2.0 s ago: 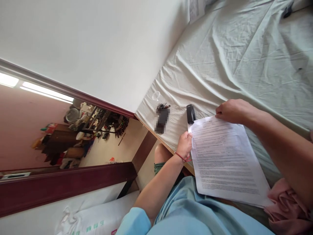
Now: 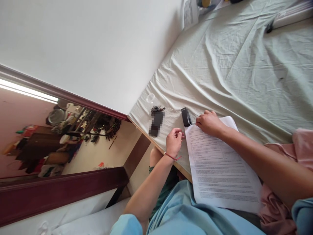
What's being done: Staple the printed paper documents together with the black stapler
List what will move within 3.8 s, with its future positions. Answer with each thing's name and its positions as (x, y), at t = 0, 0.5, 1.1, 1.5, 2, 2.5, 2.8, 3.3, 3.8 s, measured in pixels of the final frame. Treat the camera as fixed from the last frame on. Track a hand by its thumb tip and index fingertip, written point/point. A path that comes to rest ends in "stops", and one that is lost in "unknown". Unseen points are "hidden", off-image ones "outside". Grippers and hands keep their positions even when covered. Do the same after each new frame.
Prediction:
stack of printed paper documents: (221, 165) (221, 164) (222, 165) (223, 171) (211, 153) (193, 139) (189, 135) (192, 131) (194, 127)
black stapler: (186, 117) (186, 116) (186, 116) (185, 118) (185, 111) hidden hidden hidden hidden
left hand: (181, 132)/(182, 132) (184, 128)/(189, 123) (182, 131)/(191, 124) (180, 131)/(187, 122) (182, 150)/(190, 148) (173, 147)/(181, 147) (172, 144)/(178, 142) (174, 146)/(178, 144) (176, 146)/(181, 144)
right hand: (196, 122)/(198, 127) (196, 122)/(199, 126) (196, 122)/(199, 126) (196, 128)/(199, 133) (194, 110)/(194, 117) (206, 95)/(206, 99) (197, 106)/(197, 112) (198, 111)/(200, 113) (206, 100)/(209, 101)

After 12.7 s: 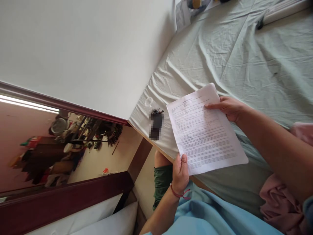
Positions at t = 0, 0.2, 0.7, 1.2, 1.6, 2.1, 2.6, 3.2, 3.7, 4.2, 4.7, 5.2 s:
stack of printed paper documents: (205, 131) (202, 131) (205, 146) (215, 151) (217, 155) (211, 166) (214, 167) (221, 163) (222, 163) (223, 163) (222, 166) (212, 160)
black stapler: hidden hidden hidden (187, 120) (187, 120) (187, 120) (187, 120) (187, 120) (186, 122) (184, 119) (184, 117) (183, 115)
left hand: (184, 154)/(190, 153) (176, 144)/(182, 143) (174, 133)/(178, 131) (180, 135)/(178, 133) (183, 136)/(185, 140) (177, 142)/(180, 141) (181, 139)/(180, 145) (183, 128)/(185, 129) (185, 128)/(188, 122) (186, 128)/(189, 122) (182, 130)/(190, 123) (165, 128)/(176, 127)
right hand: (203, 106)/(202, 107) (201, 110)/(202, 109) (202, 102)/(198, 93) (191, 115)/(188, 121) (189, 116)/(190, 124) (196, 120)/(203, 126) (201, 123)/(203, 128) (206, 118)/(210, 123) (207, 118)/(211, 122) (207, 117)/(212, 122) (207, 119)/(212, 123) (199, 117)/(202, 121)

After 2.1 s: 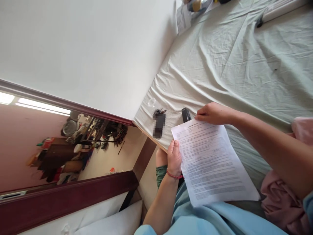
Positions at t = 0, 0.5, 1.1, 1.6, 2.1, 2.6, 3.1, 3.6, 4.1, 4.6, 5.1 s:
stack of printed paper documents: (211, 161) (216, 164) (222, 160) (224, 160) (225, 160) (223, 162) (212, 155) (200, 138) (198, 129) (198, 130) (201, 133)
left hand: (178, 138)/(181, 139) (182, 137)/(182, 142) (184, 126)/(186, 127) (186, 126)/(189, 121) (187, 126)/(191, 121) (184, 128)/(191, 121) (167, 126)/(178, 125) (177, 137)/(181, 143) (175, 136)/(179, 135) (178, 136)/(181, 134) (179, 136)/(182, 142)
right hand: (196, 118)/(203, 123) (202, 121)/(204, 126) (207, 116)/(211, 121) (208, 116)/(212, 120) (208, 115)/(213, 120) (208, 117)/(213, 121) (199, 114)/(202, 119) (201, 99)/(201, 101) (197, 112)/(197, 110) (199, 107)/(199, 109) (203, 104)/(205, 105)

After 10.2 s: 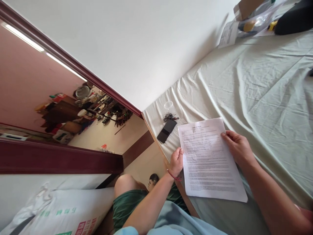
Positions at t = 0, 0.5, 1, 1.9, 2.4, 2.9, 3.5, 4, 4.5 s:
stack of printed paper documents: (210, 160) (211, 158) (210, 159) (208, 156) (208, 156) (206, 155) (204, 158) (203, 158) (208, 153)
left hand: (183, 148)/(183, 156) (185, 150)/(185, 158) (185, 149)/(185, 156) (188, 150)/(185, 159) (187, 151)/(184, 159) (186, 150)/(184, 159) (183, 157)/(187, 154) (181, 155)/(184, 153) (175, 155)/(180, 154)
right hand: (220, 133)/(219, 135) (222, 137)/(223, 140) (222, 137)/(224, 140) (220, 135)/(226, 142) (220, 136)/(224, 141) (218, 135)/(221, 138) (212, 139)/(211, 137) (213, 138)/(213, 137) (227, 131)/(226, 131)

